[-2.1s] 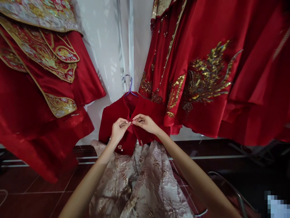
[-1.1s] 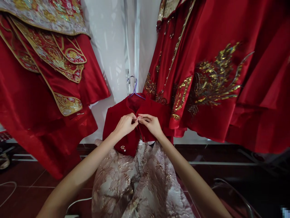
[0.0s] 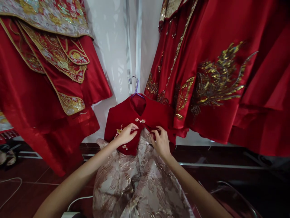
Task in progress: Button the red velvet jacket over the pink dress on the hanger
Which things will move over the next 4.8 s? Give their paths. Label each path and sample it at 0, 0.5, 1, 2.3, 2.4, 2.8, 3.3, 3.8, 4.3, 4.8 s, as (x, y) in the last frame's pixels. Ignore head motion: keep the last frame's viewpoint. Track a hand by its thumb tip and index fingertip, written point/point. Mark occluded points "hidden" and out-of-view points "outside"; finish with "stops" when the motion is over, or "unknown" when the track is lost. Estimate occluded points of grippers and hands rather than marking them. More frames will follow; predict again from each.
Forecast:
red velvet jacket: (139, 122) (138, 120) (141, 121) (140, 128) stops
left hand: (137, 132)/(138, 129) (139, 138)/(142, 138) (135, 137)/(138, 137) (122, 128)/(124, 128) (123, 129)/(124, 128) (121, 128)/(123, 127) (124, 130)/(124, 128) (123, 130)/(124, 129) (126, 142)/(128, 140) (129, 146)/(131, 147)
right hand: (153, 137)/(153, 131) (160, 131)/(158, 128) (176, 118)/(175, 118) (126, 130)/(127, 127) (126, 129)/(128, 127) (126, 129)/(130, 126) (126, 130)/(127, 126) (126, 129)/(127, 127) (140, 136)/(138, 134) (139, 148)/(139, 145)

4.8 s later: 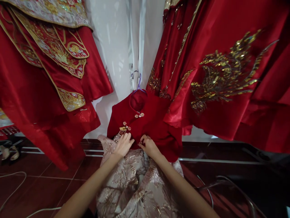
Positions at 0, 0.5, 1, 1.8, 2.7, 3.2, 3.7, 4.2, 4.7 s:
left hand: (130, 143)/(133, 143) (132, 144)/(133, 142) (131, 146)/(132, 144) (130, 149)/(133, 145) (134, 147)/(133, 147) (125, 129)/(127, 128) (129, 127)/(130, 127) (140, 118)/(140, 118) (144, 120)/(143, 120)
right hand: (141, 145)/(141, 142) (134, 142)/(137, 141) (134, 144)/(134, 143) (138, 147)/(137, 141) (135, 148)/(136, 146) (140, 150)/(137, 146) (141, 150)/(138, 147) (149, 157)/(144, 154) (161, 163)/(156, 160)

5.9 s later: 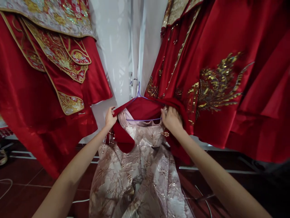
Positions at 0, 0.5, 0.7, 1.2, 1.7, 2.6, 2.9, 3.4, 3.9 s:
red velvet jacket: (143, 118) (127, 126) (122, 136) (108, 161) stops
pink brocade dress: (138, 170) (140, 167) (141, 166) (142, 166) (141, 165) (144, 177) (144, 177) (143, 174) (141, 170)
left hand: (117, 116)/(116, 108) (110, 117)/(107, 120) unknown
right hand: (163, 110)/(168, 109) (173, 106)/(169, 109) (172, 108)/(169, 109) (167, 107)/(167, 106) (178, 110)/(177, 110) (187, 122)/(186, 122) (182, 118)/(180, 117) (161, 106)/(161, 106) (162, 104)/(163, 105)

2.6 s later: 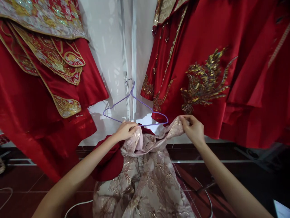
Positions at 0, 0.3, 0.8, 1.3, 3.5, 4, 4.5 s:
pink brocade dress: (144, 173) (143, 173) (142, 170) (140, 167) stops
left hand: (139, 127)/(136, 132) (136, 128)/(133, 132) (148, 124)/(147, 129) (109, 122)/(110, 124) unknown
right hand: (181, 117)/(180, 117) (176, 114)/(175, 113) (157, 103)/(156, 104) stops

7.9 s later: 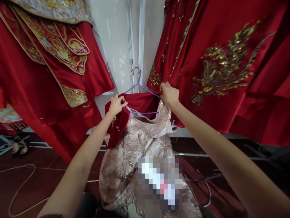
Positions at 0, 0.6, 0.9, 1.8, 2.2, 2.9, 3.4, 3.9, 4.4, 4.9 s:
red velvet jacket: (129, 112) (140, 109) (141, 108) (139, 113) stops
left hand: (126, 102)/(124, 103) (127, 102)/(126, 103) (127, 103)/(126, 103) (136, 99)/(134, 102) (142, 106)/(142, 105) (137, 106)/(134, 107) (136, 109)/(136, 111) (136, 107)/(127, 106) (133, 112)/(131, 110) (134, 112)/(131, 111)
right hand: (162, 93)/(160, 91) (181, 108)/(180, 103) (158, 107)/(159, 108) (143, 110)/(145, 105) (144, 112)/(143, 108) (142, 110)/(141, 108) (142, 110)/(141, 108) (145, 110)/(144, 108) (145, 110)/(144, 109) (143, 111)/(141, 109)

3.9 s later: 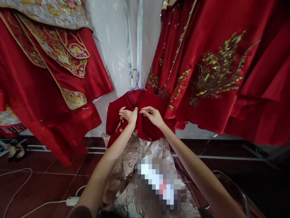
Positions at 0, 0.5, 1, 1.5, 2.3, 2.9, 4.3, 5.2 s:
red velvet jacket: (138, 114) (139, 116) (138, 116) (138, 116) (137, 116) (137, 116) (141, 120) (141, 122)
left hand: (135, 109)/(126, 108) (132, 114)/(130, 112) (133, 114)/(130, 113) (134, 115)/(134, 115) (137, 116)/(136, 116) (136, 116)/(135, 116) (135, 137)/(135, 129) (137, 149)/(136, 143)
right hand: (143, 112)/(142, 110) (143, 112)/(142, 111) (141, 113)/(139, 111) (138, 113)/(137, 112) (138, 114)/(137, 109) (138, 114)/(137, 109) (163, 145)/(165, 145) (143, 133)/(145, 130)

